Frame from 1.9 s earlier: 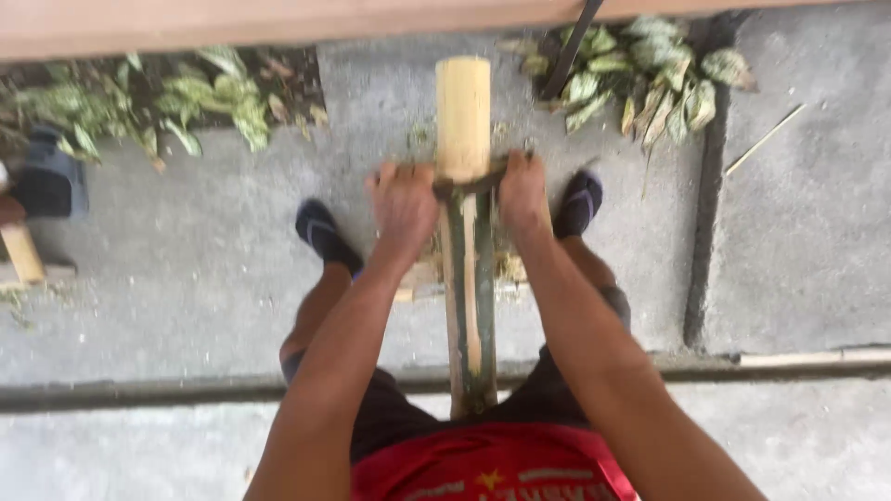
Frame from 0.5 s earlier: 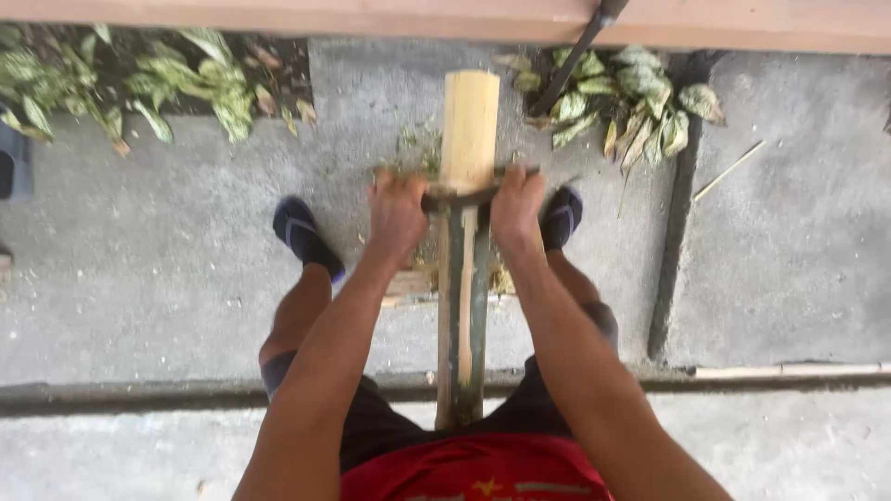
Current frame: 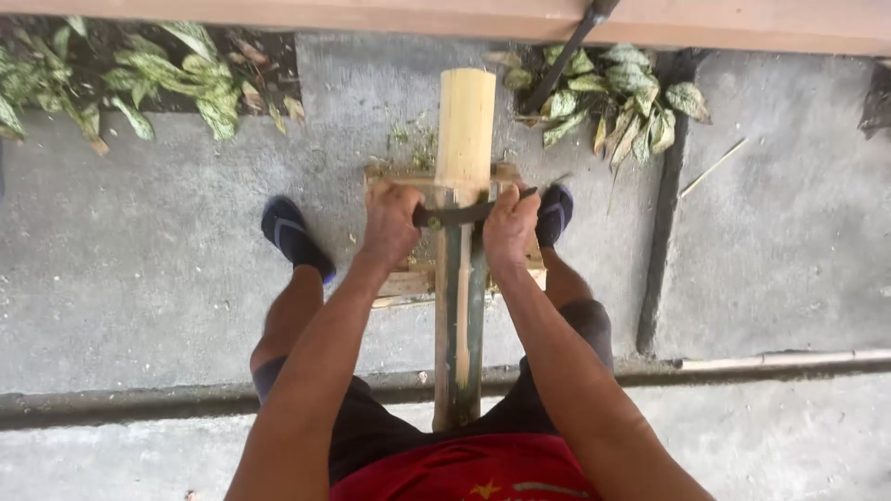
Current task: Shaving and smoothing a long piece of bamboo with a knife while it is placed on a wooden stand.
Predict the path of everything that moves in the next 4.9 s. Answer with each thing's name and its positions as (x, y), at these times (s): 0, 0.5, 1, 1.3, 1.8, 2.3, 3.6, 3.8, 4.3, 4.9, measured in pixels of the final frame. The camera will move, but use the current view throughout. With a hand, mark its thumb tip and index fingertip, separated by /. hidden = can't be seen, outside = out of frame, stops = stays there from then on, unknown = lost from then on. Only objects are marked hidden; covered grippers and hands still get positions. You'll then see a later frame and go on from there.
curved dark knife: (451, 216) (451, 196) (449, 213) (355, 132) (316, 291) (437, 228) (339, 311) (342, 350) (371, 348) (377, 348)
long partly shaved green bamboo pole: (461, 250) (461, 250) (461, 250) (461, 250) (461, 250) (461, 250) (473, 269) (475, 271) (474, 281) (467, 273)
left hand: (422, 210)/(422, 206) (416, 202)/(421, 197) (412, 189)/(416, 191) (363, 176)/(362, 172) (354, 336)/(349, 321) (399, 228)/(402, 228) (357, 357)/(348, 344) (371, 397)/(365, 385) (381, 380)/(385, 377) (388, 380)/(390, 377)
right hand: (511, 182)/(511, 186) (514, 175)/(506, 184) (510, 183)/(504, 190) (485, 127)/(495, 91) (453, 228)/(454, 192) (505, 190)/(502, 181) (491, 277)/(481, 242) (472, 317)/(476, 281) (455, 389)/(505, 344) (448, 403)/(497, 351)

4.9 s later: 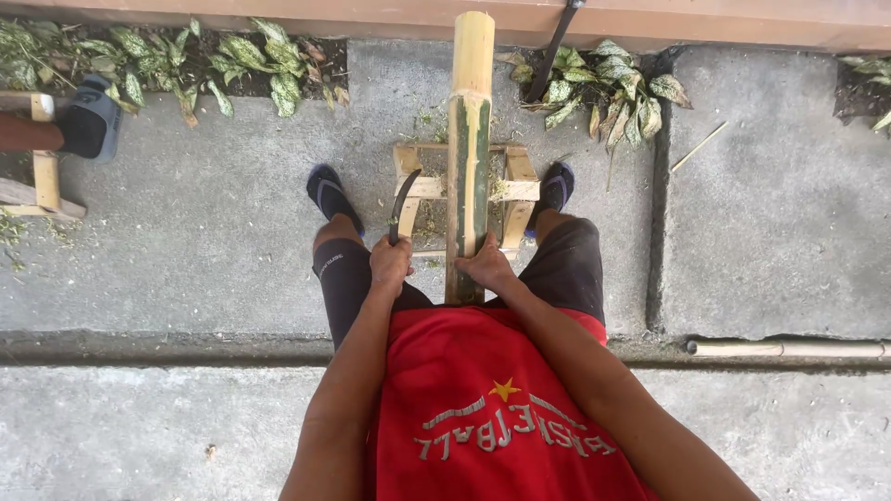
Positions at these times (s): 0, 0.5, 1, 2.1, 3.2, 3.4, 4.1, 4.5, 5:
curved dark knife: (398, 209) (392, 201) (398, 202) (455, 100) (474, 87) (473, 95) (470, 125) (471, 158) (466, 202)
long partly shaved green bamboo pole: (469, 160) (467, 152) (472, 149) (477, 138) stops
left hand: (407, 237)/(408, 240) (400, 234)/(395, 233) (393, 234)/(395, 238) (437, 121)/(431, 127) (464, 94)/(453, 95) (460, 101)/(449, 103) (455, 135)/(445, 136) (457, 167)/(444, 166) (452, 212)/(440, 213)
right hand: (456, 264)/(497, 230) (451, 253)/(486, 229) (456, 252)/(483, 233) (498, 90)/(491, 87) (504, 84)/(500, 83) (498, 94)/(498, 91) (496, 123)/(496, 116) (497, 155)/(498, 151) (494, 198)/(495, 192)

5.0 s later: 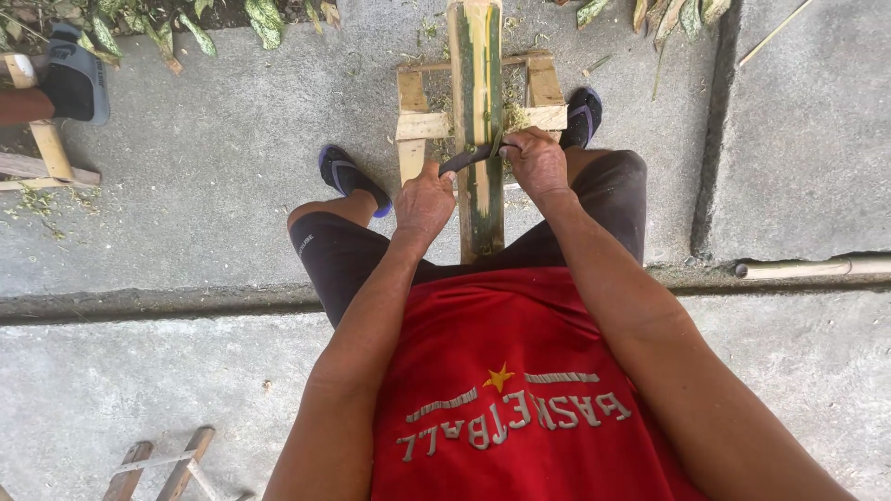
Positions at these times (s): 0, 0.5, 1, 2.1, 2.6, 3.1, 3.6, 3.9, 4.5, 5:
curved dark knife: (468, 157) (467, 196) (465, 112) (467, 38) (469, 53) (473, 117) (472, 157) (474, 50) (475, 74) (472, 86)
left hand: (451, 173)/(437, 173) (450, 213)/(436, 215) (445, 123)/(434, 130) (444, 42)/(433, 48) (449, 67)/(437, 73) (450, 130)/(438, 132) (452, 172)/(442, 177) (454, 67)/(443, 70) (457, 77)/(445, 82) (453, 101)/(442, 105)
right hand: (503, 149)/(505, 141) (503, 189)/(504, 188) (509, 100)/(511, 106) (508, 25)/(508, 18) (507, 51)/(506, 46) (508, 115)/(509, 110) (511, 150)/(512, 151) (516, 45)/(515, 48) (517, 49)/(515, 35) (515, 73)/(511, 67)

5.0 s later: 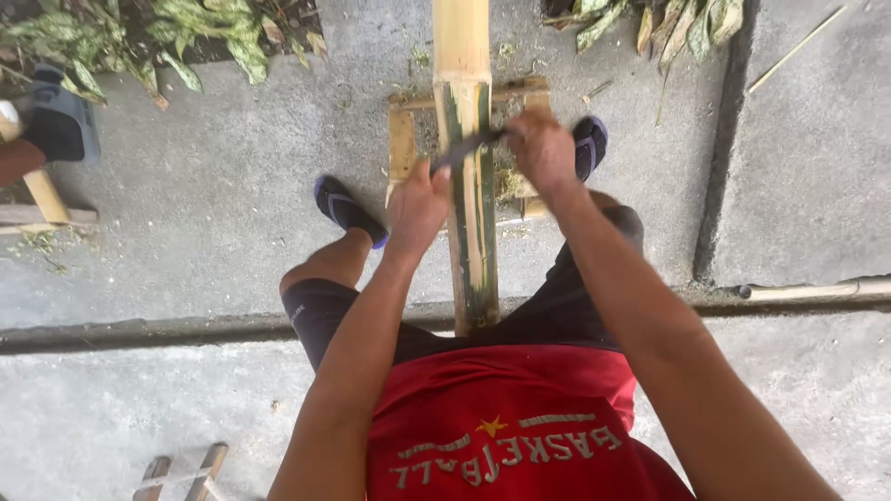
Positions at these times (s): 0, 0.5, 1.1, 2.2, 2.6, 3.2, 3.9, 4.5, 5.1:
curved dark knife: (464, 147) (466, 130) (471, 209) (468, 164) (465, 157) (461, 210) (465, 210) (463, 234) (459, 251)
left hand: (444, 168)/(432, 168) (445, 157)/(433, 158) (449, 225)/(438, 226) (447, 176)/(434, 172) (442, 172)/(428, 171) (441, 224)/(427, 223) (443, 232)/(429, 230) (443, 252)/(429, 245) (440, 272)/(426, 264)
right hand: (510, 130)/(505, 124) (507, 125)/(504, 112) (507, 205)/(508, 195) (509, 161)/(516, 148) (507, 156)/(511, 132) (503, 200)/(504, 180) (503, 207)/(511, 193) (501, 220)/(511, 216) (500, 247)/(510, 244)

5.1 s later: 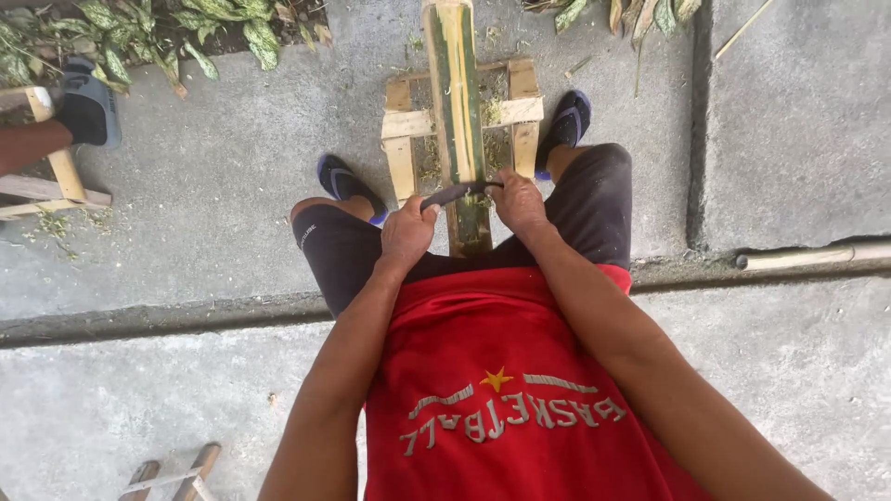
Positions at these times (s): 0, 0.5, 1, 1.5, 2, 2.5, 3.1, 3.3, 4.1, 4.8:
curved dark knife: (454, 192) (452, 136) (444, 16) (447, 50) (452, 121) (455, 180) (448, 13) (450, 15) (461, 142) outside
left hand: (436, 208)/(424, 206) (429, 147)/(422, 156) (420, 31)/(413, 45) (426, 66)/(415, 73) (431, 134)/(421, 140) (437, 190)/(427, 198) (427, 27)/(418, 38) (429, 27)/(418, 29) (438, 152)/(427, 157) (437, 14)/(423, 24)
right hand: (492, 190)/(502, 189) (491, 135)/(500, 138) (485, 10)/(494, 16) (486, 48)/(497, 47) (488, 118)/(499, 118) (493, 177)/(505, 175) (487, 12)/(494, 15) (488, 8)/(494, 6) (496, 136)/(507, 136) (499, 2)/(502, 7)

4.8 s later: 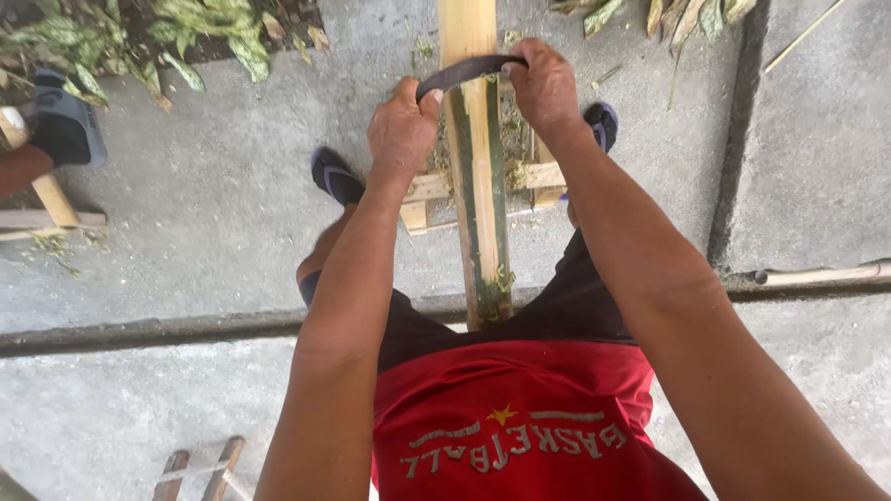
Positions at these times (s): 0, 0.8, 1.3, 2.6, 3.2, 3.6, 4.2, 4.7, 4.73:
curved dark knife: (465, 70) (462, 98) (461, 117) (467, 262) (455, 78) (458, 96) (465, 78) (469, 87) (468, 103)
left hand: (436, 95)/(421, 102) (439, 136)/(425, 137) (434, 144)/(423, 145) (445, 275)/(431, 276) (430, 101)/(424, 112) (432, 119)/(424, 127) (439, 102)/(427, 102) (446, 116)/(432, 123) (446, 127)/(434, 137)
right hand: (509, 70)/(512, 72) (506, 106)/(505, 97) (504, 112)/(508, 103) (504, 261)/(511, 254) (504, 62)/(507, 74) (509, 80)/(513, 91) (516, 68)/(516, 68) (519, 81)/(520, 82) (522, 93)/(521, 96)

